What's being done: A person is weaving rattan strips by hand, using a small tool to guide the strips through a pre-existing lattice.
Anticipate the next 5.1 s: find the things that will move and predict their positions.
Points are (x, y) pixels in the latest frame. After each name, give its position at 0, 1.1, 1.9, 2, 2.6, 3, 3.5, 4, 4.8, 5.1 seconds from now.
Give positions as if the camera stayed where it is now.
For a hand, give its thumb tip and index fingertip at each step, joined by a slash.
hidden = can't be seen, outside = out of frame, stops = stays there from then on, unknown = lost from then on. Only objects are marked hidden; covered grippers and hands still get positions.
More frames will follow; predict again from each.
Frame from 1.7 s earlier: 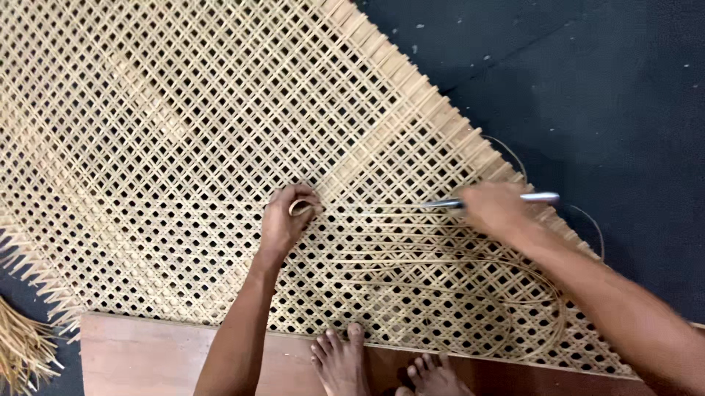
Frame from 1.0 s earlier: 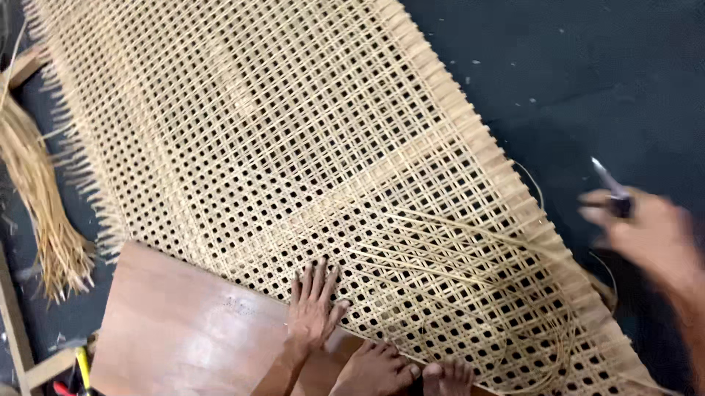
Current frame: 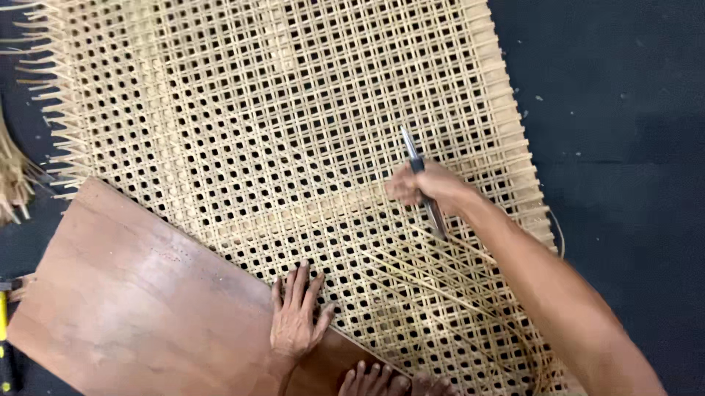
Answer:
metal weaving tool with black grip: (423, 183) (394, 184) (378, 166) (379, 163) (374, 136) (369, 135) (390, 131) (452, 137) (509, 293) (502, 313)
bunch of loose rattan strips: (474, 291) (474, 291) (474, 291) (474, 291) (474, 291) (474, 291) (474, 291) (474, 291) (474, 291) (473, 308)
left hand: (333, 308)/(322, 275) (331, 305)/(321, 275) (330, 305)/(319, 275) (331, 305)/(319, 275) (329, 306)/(319, 276) (331, 305)/(319, 275) (329, 303)/(318, 274) (326, 304)/(319, 277) (372, 310)/(354, 275) (433, 307)/(426, 266)
right hand: (407, 193)/(390, 183) (373, 186)/(368, 173) (363, 172)/(362, 155) (365, 171)/(359, 160) (359, 144)/(354, 130) (356, 146)/(351, 129) (374, 138)/(365, 124) (427, 137)/(426, 132) (448, 297)/(479, 254) (447, 322)/(482, 295)

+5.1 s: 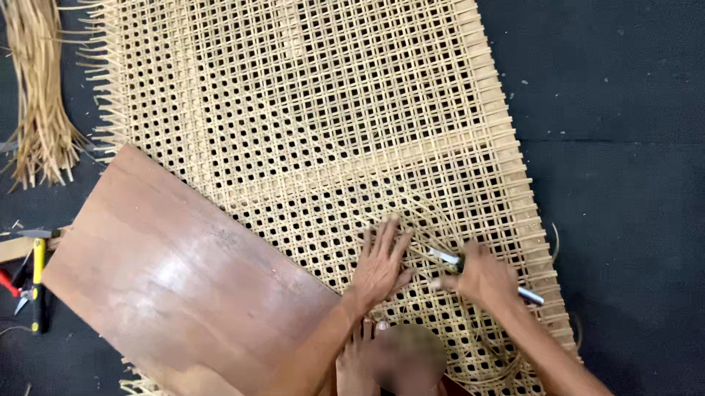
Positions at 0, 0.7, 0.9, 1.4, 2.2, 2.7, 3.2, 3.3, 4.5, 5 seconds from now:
metal weaving tool with black grip: (485, 276) (489, 300) (543, 279) (464, 132) (465, 219) (461, 238) (448, 172) (446, 170) (433, 277) (508, 350)
bunch of loose rattan strips: (460, 277) (469, 290) (502, 258) (458, 153) (348, 88) (406, 109) (423, 100) (429, 95) (443, 133) (443, 133)
left hand: (419, 268)/(413, 228) (429, 277)/(440, 231) (452, 332)/(431, 330) (400, 220)/(433, 202) (402, 166)/(406, 139) (366, 223)/(349, 200) (423, 176)/(407, 150) (424, 176)/(408, 148) (321, 255)/(340, 255) (414, 303)/(421, 279)
right hand: (432, 282)/(468, 262) (463, 310)/(458, 305) (492, 273)/(490, 277) (429, 137)/(424, 146) (445, 194)/(430, 199) (429, 225)/(442, 223) (428, 170)/(438, 174) (428, 168)/(437, 173) (401, 264)/(403, 262) (475, 348)/(472, 342)

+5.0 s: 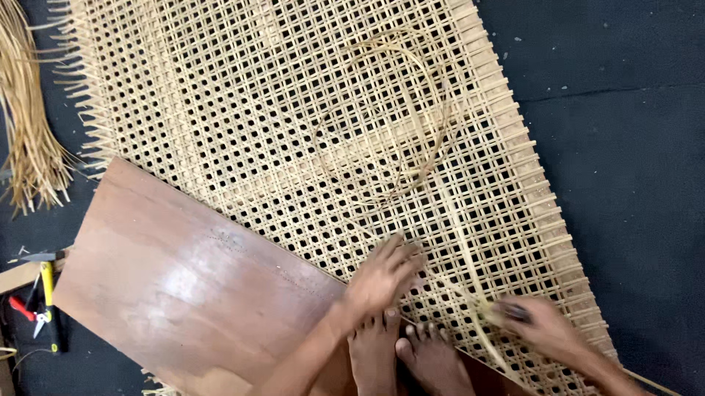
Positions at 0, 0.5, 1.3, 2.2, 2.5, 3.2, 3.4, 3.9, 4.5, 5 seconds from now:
metal weaving tool with black grip: (527, 318) (508, 282) (397, 207) (387, 226) (384, 221) (385, 222) (387, 220) (398, 220) (399, 210) (392, 227)
single rattan strip: (452, 286) (324, 242) (281, 233) (296, 212) (297, 224) (321, 239) (319, 239) (315, 234) (302, 238) (310, 233)
left hand: (423, 282)/(428, 256) (348, 304)/(337, 296) (332, 236)/(332, 246) (340, 229)/(341, 242) (338, 231)/(335, 240) (331, 231)/(334, 233) (332, 227)/(338, 228) (329, 226)/(329, 231) (329, 238)/(328, 238) (347, 232)/(345, 231)
right hand: (492, 320)/(489, 314) (420, 325)/(420, 327) (381, 217)/(381, 220) (358, 230)/(369, 222) (361, 232)/(371, 228) (367, 228)/(370, 215) (372, 228)/(369, 213) (373, 238)/(375, 224) (380, 224)/(387, 231) (370, 230)/(377, 221)

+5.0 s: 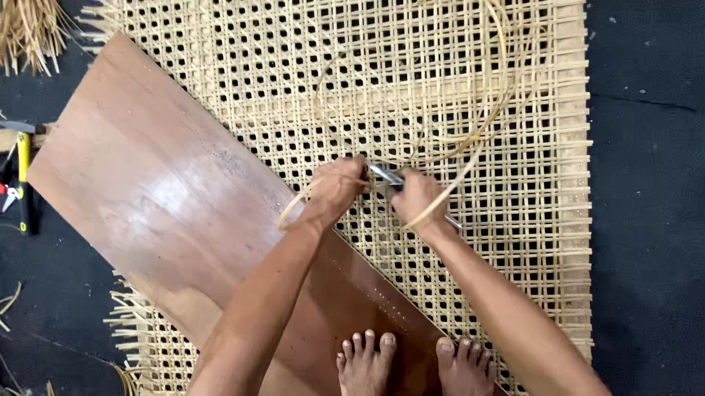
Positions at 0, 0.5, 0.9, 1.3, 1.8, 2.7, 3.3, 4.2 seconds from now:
metal weaving tool with black grip: (414, 196) (440, 210) (443, 199) (432, 202) (429, 209) (468, 219) (451, 221) (482, 246)
single rattan strip: (325, 179) (374, 204) (333, 189) (348, 183) (315, 177) (363, 181) (373, 184) (421, 228)
left hand: (364, 189)/(362, 187) (379, 213)/(380, 214) (360, 209)/(358, 216) (375, 204)/(372, 206) (296, 180)/(300, 187) (382, 230)/(382, 224) (392, 221)/(392, 213) (338, 203)/(357, 185)
right hand: (390, 192)/(399, 185) (418, 217)/(418, 213) (417, 213)/(412, 199) (404, 207)/(408, 198) (415, 217)/(416, 205) (456, 202)/(451, 202) (419, 224)/(428, 214) (455, 248)/(456, 241)

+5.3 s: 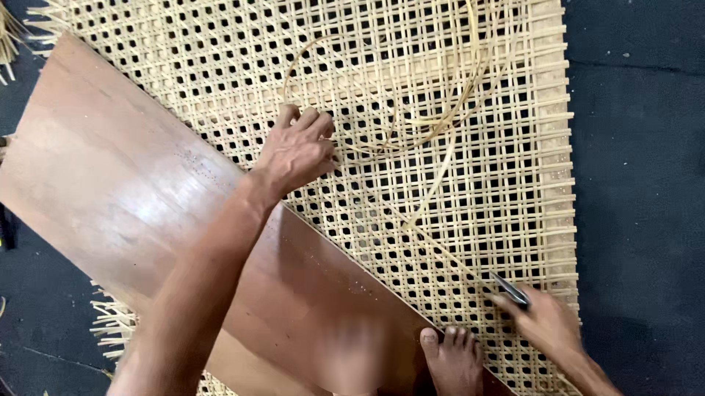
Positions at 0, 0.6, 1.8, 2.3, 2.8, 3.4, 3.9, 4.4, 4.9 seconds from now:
metal weaving tool with black grip: (529, 308) (616, 366) (469, 257) (425, 262) (454, 211) (439, 215) (441, 233) (486, 240) (480, 224)
single rattan strip: (446, 253) (490, 285) (317, 211) (342, 251) (328, 213) (365, 183) (377, 189) (378, 212) (375, 207)
left hand: (331, 167)/(320, 160) (345, 166)/(342, 157) (349, 304)/(344, 295) (368, 328)/(351, 316) (369, 224)/(361, 232) (386, 223)/(385, 216) (393, 227)/(398, 225) (380, 229)/(378, 237) (378, 229)/(380, 233)
right hand: (496, 299)/(507, 290) (523, 348)/(540, 358) (415, 320)/(418, 316) (406, 266)/(413, 268) (426, 216)/(425, 215) (415, 220)/(421, 214) (421, 242)/(420, 237) (448, 237)/(444, 231) (440, 229)/(440, 224)

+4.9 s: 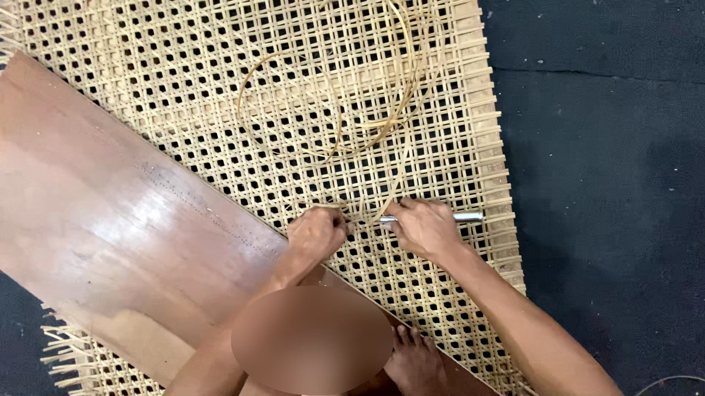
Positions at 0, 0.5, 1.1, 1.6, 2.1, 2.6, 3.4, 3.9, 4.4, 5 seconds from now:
metal weaving tool with black grip: (432, 218) (410, 226) (461, 262) (452, 237) (448, 230) (437, 226) (451, 251) (460, 248) (416, 240) (490, 269)
single rattan strip: (336, 209) (328, 201) (390, 249) (362, 228) (359, 234) (367, 225) (368, 224) (376, 219) (378, 227) (422, 251)
left hand: (340, 230)/(343, 235) (329, 226)/(330, 222) (382, 258)/(379, 258) (347, 265)/(361, 259) (354, 251)/(367, 253) (373, 240)/(361, 235) (371, 230)/(362, 218) (390, 235)/(381, 218) (379, 241)/(377, 238) (371, 221)/(372, 203)
right hand: (396, 225)/(397, 221) (390, 228)/(395, 231) (425, 260)/(431, 255) (425, 248)/(425, 252) (421, 241)/(421, 241) (409, 237)/(408, 232) (416, 249)/(416, 243) (421, 244)/(424, 239) (399, 242)/(401, 235) (461, 266)/(461, 262)

